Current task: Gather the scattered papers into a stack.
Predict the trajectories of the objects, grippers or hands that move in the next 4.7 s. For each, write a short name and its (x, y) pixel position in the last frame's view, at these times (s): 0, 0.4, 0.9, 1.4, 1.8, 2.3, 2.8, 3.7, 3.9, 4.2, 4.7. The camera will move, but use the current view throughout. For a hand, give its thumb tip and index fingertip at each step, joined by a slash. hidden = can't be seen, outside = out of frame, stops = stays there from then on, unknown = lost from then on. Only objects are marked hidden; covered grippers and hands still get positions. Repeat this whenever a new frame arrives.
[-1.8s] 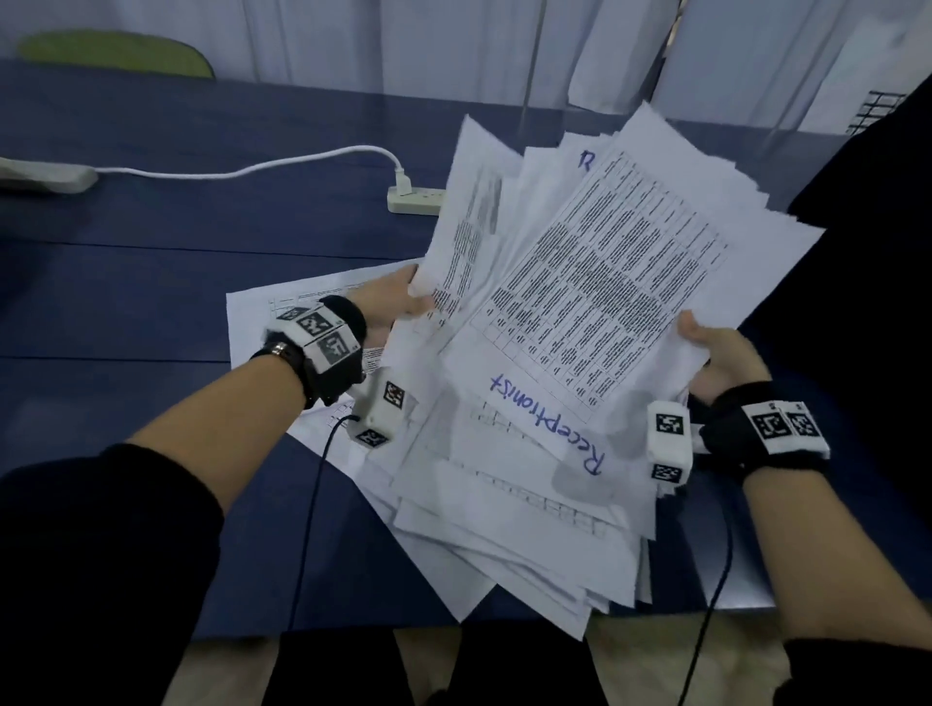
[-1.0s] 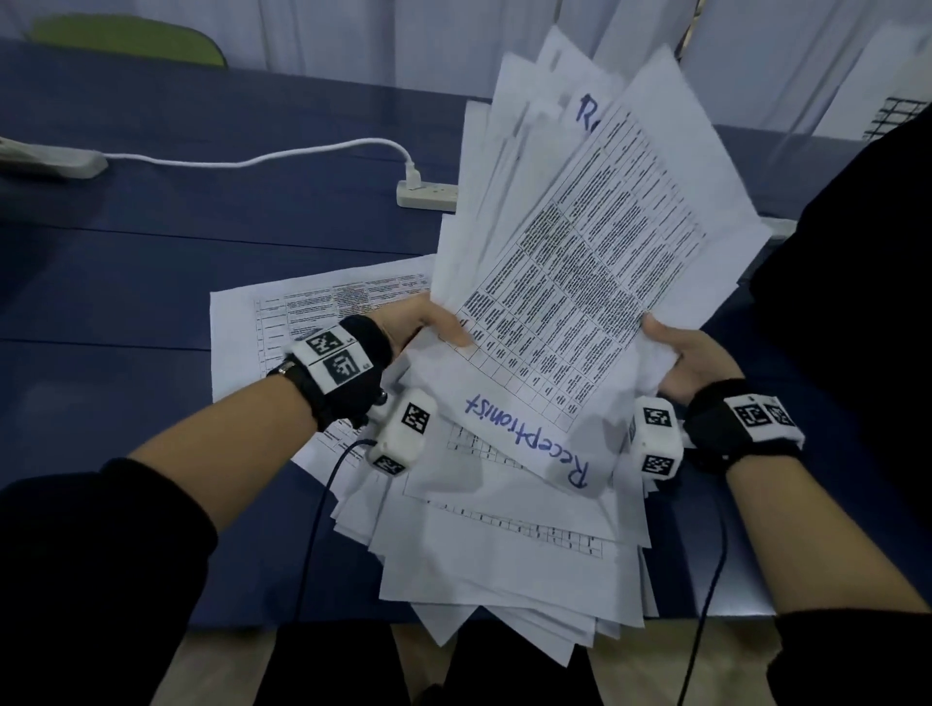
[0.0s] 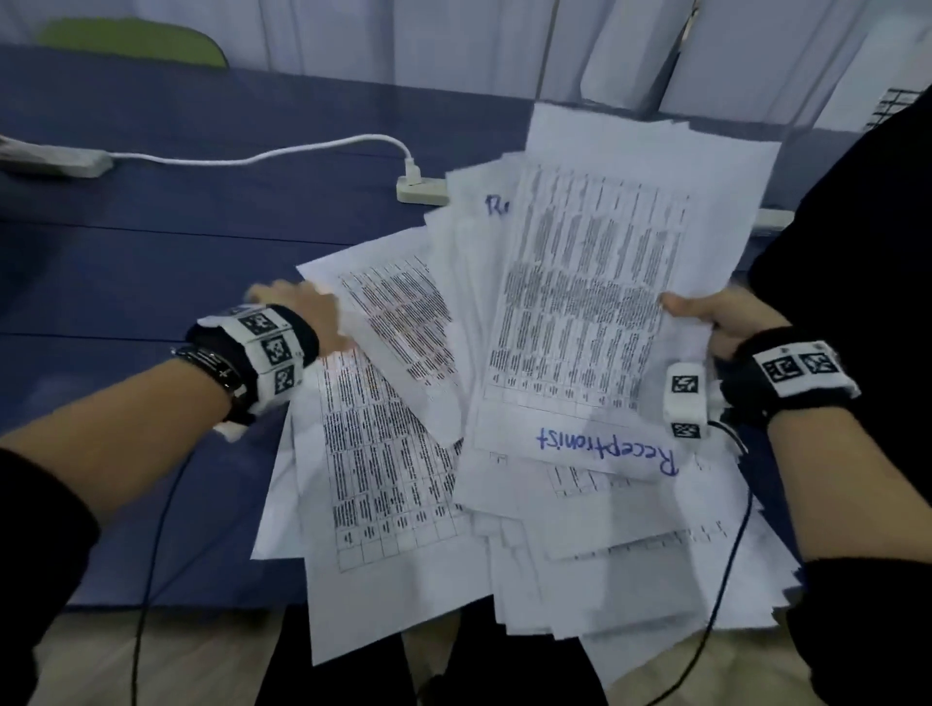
stack of printed papers marked "Receptionist": (582, 378) (532, 407) (499, 411) (511, 374) (526, 428) (521, 414) (512, 429) (529, 416) (525, 409) (515, 401) (507, 381)
left hand: (358, 352)/(333, 310) (378, 376)/(334, 276) (363, 313)/(353, 306) (350, 247)/(359, 247) (439, 299)/(444, 292) (415, 310)/(436, 320) (373, 306)/(375, 313) (421, 324)/(411, 303) (414, 270)/(402, 303) (415, 306)/(419, 311) (402, 282)/(415, 310)
right hand: (668, 303)/(648, 278) (575, 304)/(591, 305) (545, 312)/(577, 305) (576, 297)/(581, 303) (570, 331)/(596, 326) (582, 324)/(612, 331) (593, 341)/(625, 359) (586, 323)/(599, 331) (591, 318)/(598, 338) (592, 320)/(589, 326) (590, 308)/(580, 315)

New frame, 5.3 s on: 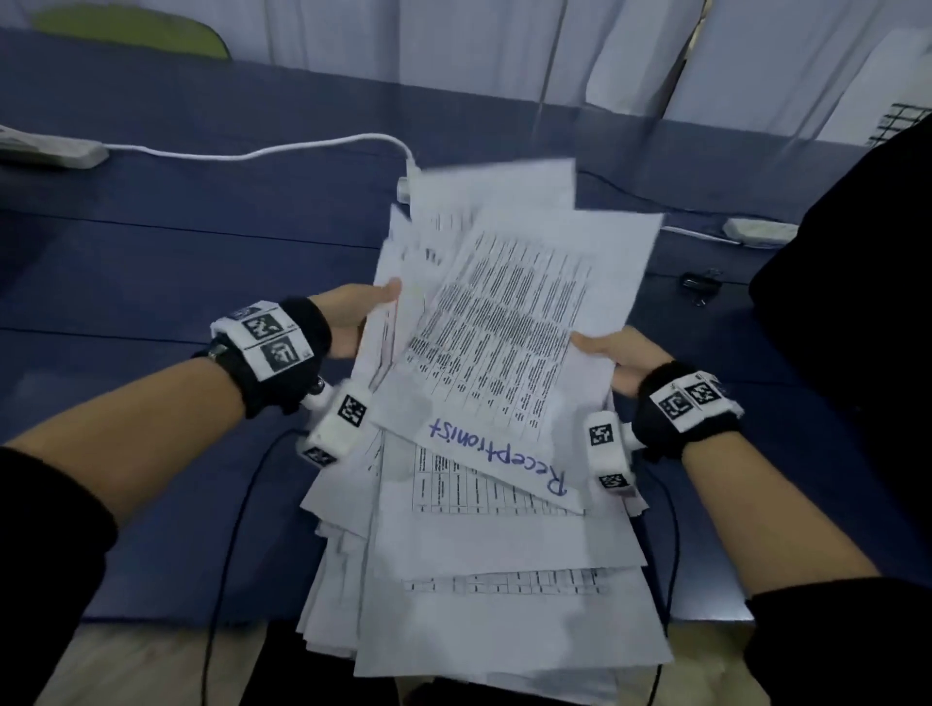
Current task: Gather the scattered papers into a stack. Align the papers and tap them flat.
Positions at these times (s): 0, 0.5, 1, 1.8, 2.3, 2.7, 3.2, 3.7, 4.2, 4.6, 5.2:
stack of printed papers marked "Receptionist": (488, 408) (480, 385) (482, 226) (510, 126) (533, 106) (532, 113) (501, 116) (501, 125) (494, 129) (496, 153) (539, 161)
left hand: (402, 284)/(413, 314) (409, 326)/(427, 281) (392, 174)/(399, 129) outside outside (498, 102)/(454, 66) (454, 93)/(360, 69) (470, 84)/(362, 36) (465, 68)/(362, 34) (453, 98)/(421, 74) (424, 140)/(378, 71)
right hand: (558, 339)/(559, 332) (567, 314)/(560, 313) (593, 156)/(630, 131) (624, 31)/(643, 23) (636, 36)/(658, 22) (628, 15)/(637, 39) (560, 59)/(596, 52) outside outside outside (666, 93)/(654, 114)

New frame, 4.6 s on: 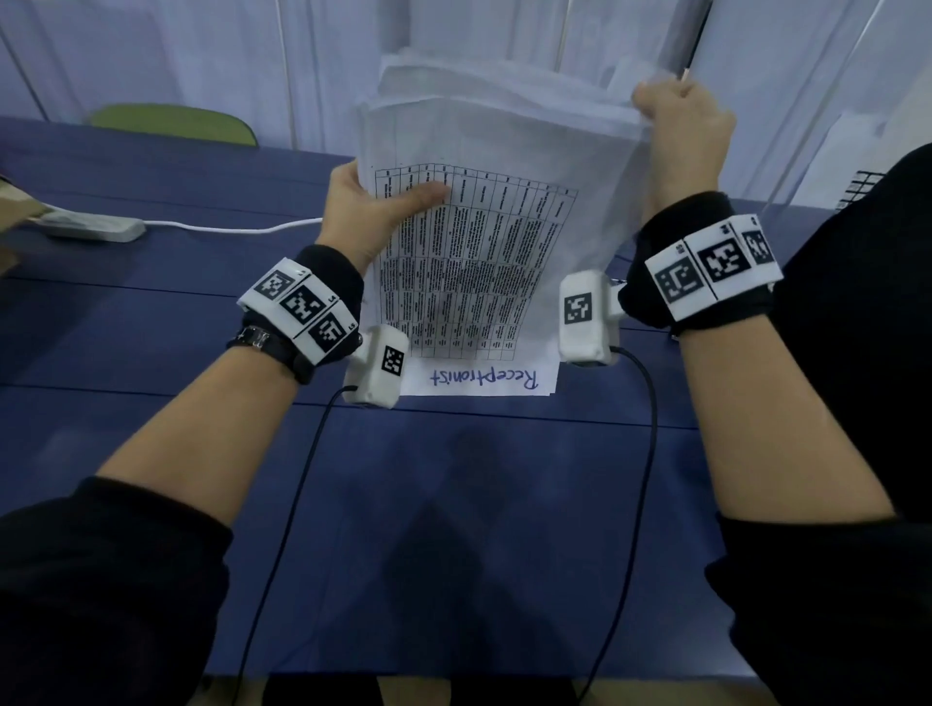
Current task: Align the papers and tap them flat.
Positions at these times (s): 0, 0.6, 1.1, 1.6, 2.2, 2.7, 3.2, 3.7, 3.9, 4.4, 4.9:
stack of printed papers marked "Receptionist": (488, 233) (525, 238) (498, 352) (486, 395) (495, 385) (498, 380) (493, 395) (505, 402) (516, 370) (506, 405) (500, 405)
left hand: (451, 191)/(424, 172) (427, 222)/(389, 169) (350, 282)/(328, 245) (331, 288)/(297, 257) (310, 254)/(277, 253) (328, 247)/(302, 290) (287, 298)/(271, 257) (389, 393)/(354, 322) (394, 352)/(365, 318) (308, 276)/(327, 336) (364, 326)/(357, 338)
right hand: (638, 88)/(649, 95) (626, 187)/(618, 202) (685, 361)/(676, 335) (668, 374)/(656, 364) (642, 380)/(656, 355) (634, 383)/(659, 354) (615, 405)/(644, 390) (649, 405)/(650, 374) (670, 388)/(668, 355) (746, 358)/(711, 388) (717, 303)/(725, 364)

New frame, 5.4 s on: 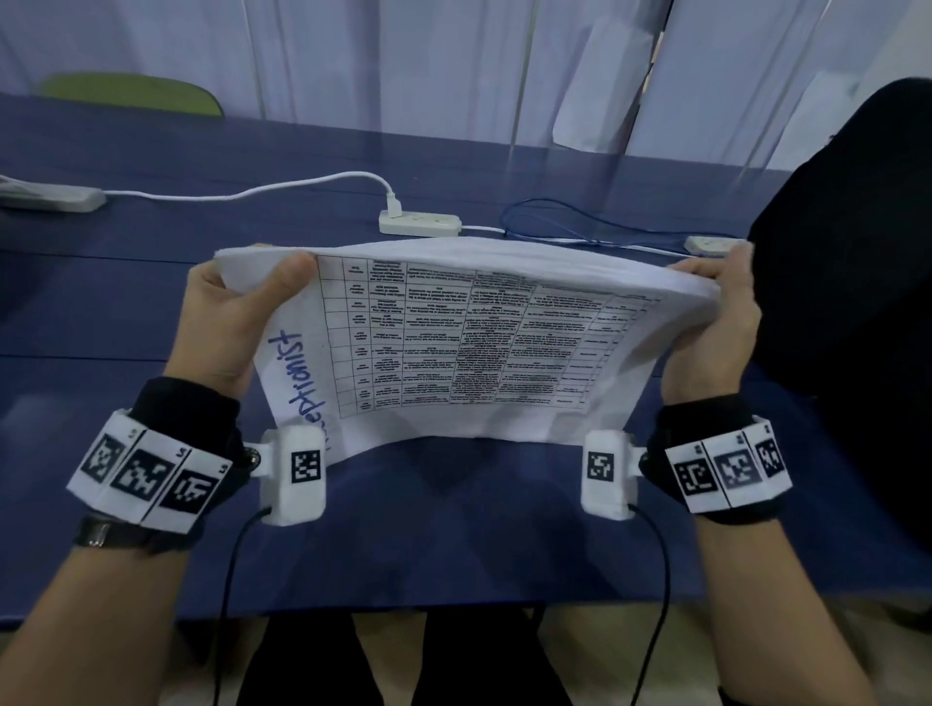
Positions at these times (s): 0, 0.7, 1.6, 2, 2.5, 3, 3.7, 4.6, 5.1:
stack of printed papers marked "Receptionist": (469, 338) (467, 345) (465, 316) (417, 311) (423, 319) (435, 318) (527, 167) (490, 234) (490, 240)
left hand: (317, 258)/(329, 280) (314, 253)/(329, 281) (352, 341)/(354, 307) (277, 321)/(297, 286) (297, 308)/(299, 299) (348, 293)/(346, 283) outside outside/(400, 28) outside/(393, 13)
right hand: (726, 236)/(671, 278) (724, 206)/(702, 270) (618, 301)/(623, 284) (637, 282)/(626, 294) (648, 240)/(598, 281) (515, 300)/(520, 161) (593, 204)/(582, 220) (584, 158)/(582, 150) (577, 164)/(572, 158)

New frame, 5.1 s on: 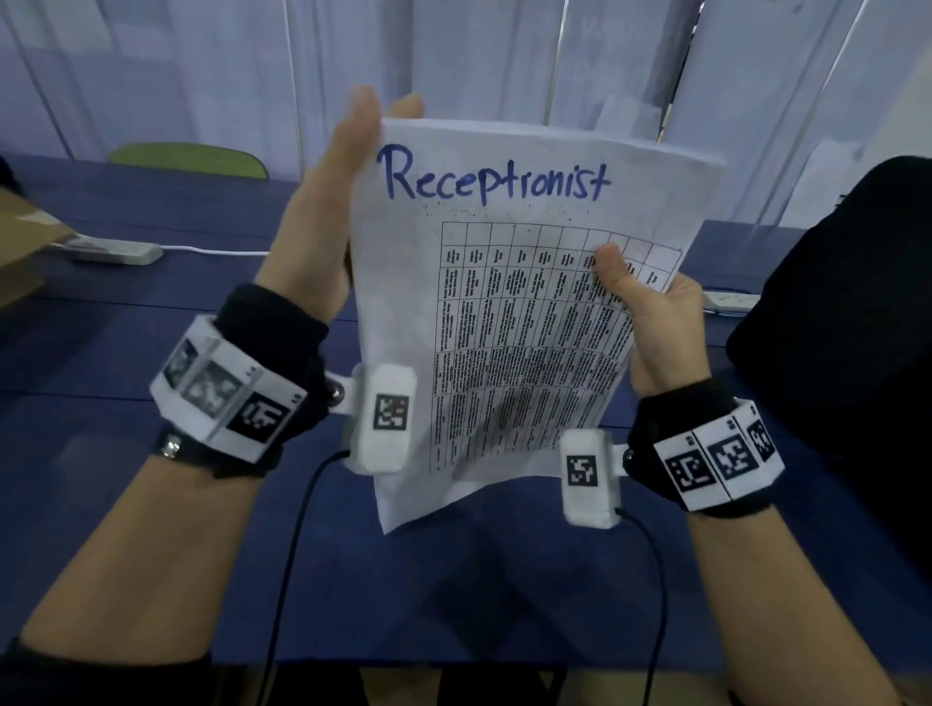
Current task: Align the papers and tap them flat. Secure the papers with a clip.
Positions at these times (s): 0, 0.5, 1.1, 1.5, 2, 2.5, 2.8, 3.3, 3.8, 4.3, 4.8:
stack of printed papers marked "Receptionist": (517, 306) (509, 305) (519, 250) (503, 304) (502, 296) (505, 296) (502, 291) (499, 290) (494, 279) (498, 273) (489, 280)
black binder clip: hidden hidden (675, 347) (675, 347) (675, 347) (675, 347) (675, 347) (675, 347) (672, 344) (662, 350) (640, 381)
left hand: (380, 93)/(440, 126) (436, 220)/(454, 216) (444, 157)/(444, 163) (441, 269)/(440, 241) (437, 239)/(432, 216) (439, 243)/(434, 221) (438, 239)/(430, 215) (438, 232)/(430, 212) (442, 226)/(443, 206) (437, 223)/(444, 198) (435, 228)/(436, 204)
right hand: (596, 245)/(590, 234) (682, 148)/(627, 163) (577, 261)/(579, 260) (549, 321)/(560, 288) (563, 282)/(597, 265) (550, 279)/(574, 264) (540, 273)/(575, 264) (544, 305)/(567, 288) (655, 370)/(671, 339) (668, 357)/(666, 349) (649, 364)/(672, 386)

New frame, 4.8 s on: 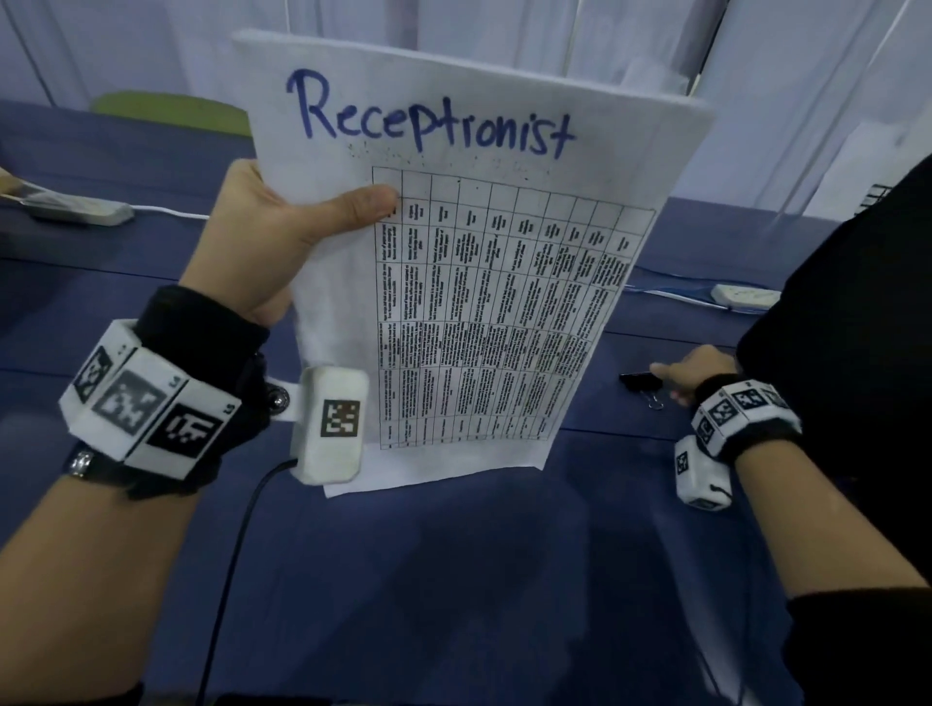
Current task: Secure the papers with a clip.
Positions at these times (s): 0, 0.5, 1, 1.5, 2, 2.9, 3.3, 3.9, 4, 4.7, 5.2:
stack of printed papers marked "Receptionist": (459, 269) (463, 282) (457, 279) (450, 296) (449, 300) (464, 304) (461, 295) (450, 303) (453, 305) (455, 286) (443, 373)
black binder clip: (639, 383) (647, 382) (662, 277) (445, 222) (431, 218) (510, 108) (487, 96) (477, 104) (479, 108) (468, 84) (449, 247)
left hand: (392, 200)/(393, 169) (393, 207)/(401, 179) (393, 200)/(396, 177) (410, 202)/(402, 179) (406, 204)/(408, 186) (427, 224)/(419, 203) (413, 215)/(406, 184) (409, 222)/(407, 195) (410, 224)/(407, 201) (353, 149)/(364, 183) (367, 332)/(374, 338)
right hand: (651, 365)/(674, 390) (660, 370)/(665, 385) (719, 268)/(709, 285) (466, 257)/(465, 278) (453, 261)/(506, 186) (486, 20)/outside (486, 62)/outside (454, 145)/(477, 88) (457, 151)/(484, 91) (591, 216)/(571, 233) (520, 377)/(537, 380)

